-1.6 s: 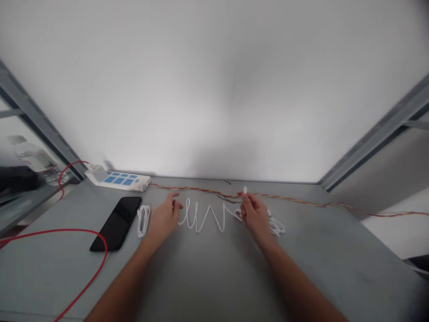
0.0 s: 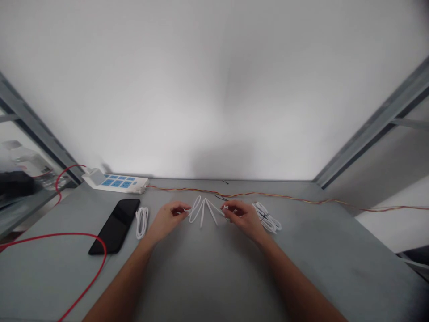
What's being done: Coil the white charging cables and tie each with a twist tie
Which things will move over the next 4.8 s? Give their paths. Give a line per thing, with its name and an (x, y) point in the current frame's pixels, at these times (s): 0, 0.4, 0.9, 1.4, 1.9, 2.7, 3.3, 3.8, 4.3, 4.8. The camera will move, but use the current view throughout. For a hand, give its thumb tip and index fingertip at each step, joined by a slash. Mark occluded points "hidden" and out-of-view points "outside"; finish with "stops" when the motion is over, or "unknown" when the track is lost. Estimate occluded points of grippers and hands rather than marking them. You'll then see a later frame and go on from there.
left hand: (189, 211)/(191, 209) (189, 211)/(191, 209) (189, 212)/(192, 209) (189, 213)/(192, 210) (194, 211)/(192, 215) (197, 206)/(192, 211) (208, 217)/(202, 216) (206, 214)/(204, 206) (208, 220)/(207, 211) (206, 218)/(205, 213)
right hand: (224, 210)/(221, 208) (224, 210)/(222, 208) (223, 211)/(221, 208) (223, 210)/(220, 207) (216, 216)/(220, 218) (219, 211)/(230, 209) (211, 213)/(212, 218) (209, 217)/(215, 212) (210, 218)/(209, 216) (211, 218)/(211, 216)

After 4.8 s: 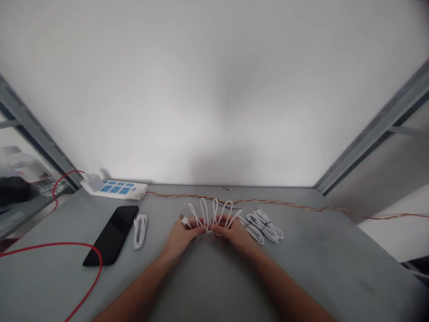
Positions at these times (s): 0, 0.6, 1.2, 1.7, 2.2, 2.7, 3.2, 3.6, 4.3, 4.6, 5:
white charging cable: (211, 216) (211, 215) (212, 216) (212, 216) (211, 222) (212, 228) (195, 217) (197, 219) stops
black twist tie: (225, 204) (225, 204) (225, 204) (225, 204) (225, 204) (225, 204) (225, 204) (226, 204) (223, 211) stops
left hand: (206, 226)/(205, 221) (207, 224)/(204, 225) (207, 225)/(205, 227) (206, 226)/(205, 227) (202, 231)/(206, 218) (205, 245)/(211, 219) (200, 221)/(199, 227) (194, 217)/(202, 222) (198, 215)/(203, 224) (200, 215)/(199, 225) (198, 214)/(203, 225)
right hand: (211, 226)/(211, 223) (211, 226)/(213, 222) (212, 226)/(213, 223) (212, 226)/(212, 222) (207, 232)/(205, 231) (206, 240)/(201, 238) (236, 215)/(235, 216) (234, 212)/(232, 210) (234, 212)/(234, 214) (234, 210)/(232, 212) (231, 210)/(229, 210)

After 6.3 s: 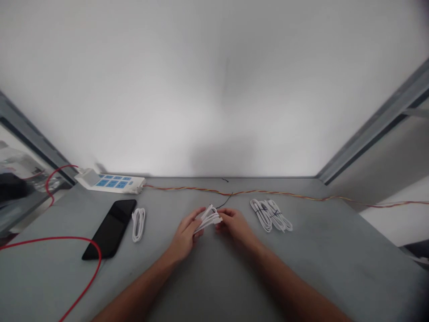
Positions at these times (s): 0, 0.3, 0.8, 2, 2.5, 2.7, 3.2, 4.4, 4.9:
white charging cable: (208, 218) (209, 218) (210, 214) (212, 213) (212, 214) (213, 211) (213, 214) (212, 209) (209, 209)
black twist tie: (216, 222) hidden hidden (199, 227) (198, 226) (199, 229) (207, 221) (211, 214) (210, 211)
left hand: (204, 217)/(206, 208) (207, 217)/(213, 218) (206, 216)/(213, 224) (208, 219)/(210, 209) (206, 220)/(209, 210) (206, 224)/(211, 213) (206, 225)/(212, 213) (211, 228)/(212, 206) (210, 226)/(205, 204)
right hand: (215, 216)/(212, 216) (210, 227)/(207, 231) (203, 225)/(202, 225) (207, 219)/(207, 224) (205, 219)/(208, 228) (209, 212)/(206, 227) (207, 221)/(208, 228) (211, 215)/(209, 220) (211, 212)/(207, 211)

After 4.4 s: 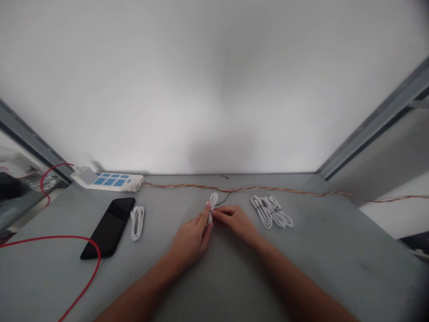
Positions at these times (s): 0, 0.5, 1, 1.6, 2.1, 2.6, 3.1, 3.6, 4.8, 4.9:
white charging cable: (212, 207) (209, 207) (209, 208) (246, 203) stops
white charging cable: (137, 223) (137, 223) (137, 223) (137, 214) (206, 220) (209, 225) (206, 220) (213, 215) (215, 222) (213, 222)
black twist tie: (211, 211) (209, 208) (210, 209) (229, 208) (246, 206) stops
left hand: (211, 225)/(212, 203) (210, 223)/(205, 201) (212, 225)/(207, 202) (166, 211)/(166, 202) (194, 214)/(197, 208) (205, 229)/(206, 216) (197, 215)/(197, 216) (206, 220)/(203, 221) (212, 223)/(216, 221) (212, 222)/(216, 220)
right hand: (211, 212)/(209, 218) (211, 209)/(207, 208) (211, 208)/(210, 210) (241, 201)/(246, 202) (212, 218)/(209, 210) (215, 227)/(207, 225) (218, 214)/(213, 213) (222, 202)/(219, 202) (226, 203)/(223, 207) (223, 205)/(219, 208)

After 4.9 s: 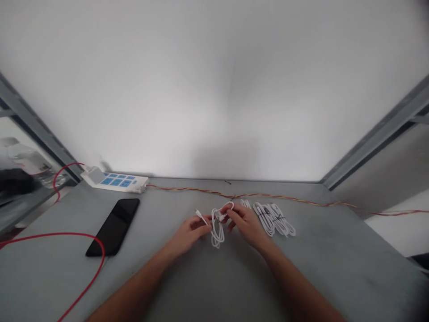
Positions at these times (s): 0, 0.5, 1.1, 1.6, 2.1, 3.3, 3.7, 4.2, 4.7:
white charging cable: (217, 225) (212, 223) (207, 223) (204, 219) (205, 215) (214, 225) (214, 226) (212, 211) (208, 216)
left hand: (214, 226)/(218, 224) (213, 225)/(214, 227) (211, 218)/(208, 222) (207, 219)/(193, 224) (204, 215)/(191, 220) (207, 228)/(202, 224) (203, 225)/(200, 230) (187, 206)/(183, 210) (185, 201)/(183, 196)
right hand: (225, 210)/(222, 213) (217, 227)/(210, 224) (212, 225)/(213, 214) (211, 222)/(214, 202) (219, 209)/(220, 208) (223, 214)/(221, 210) (227, 218)/(226, 219) (244, 206)/(242, 204) (232, 204)/(228, 206)

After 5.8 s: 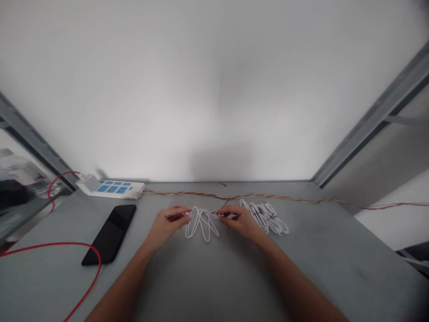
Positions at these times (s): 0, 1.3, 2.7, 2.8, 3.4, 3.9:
right hand: (220, 218)/(215, 214) (220, 220)/(216, 218) (219, 223)/(215, 221) stops

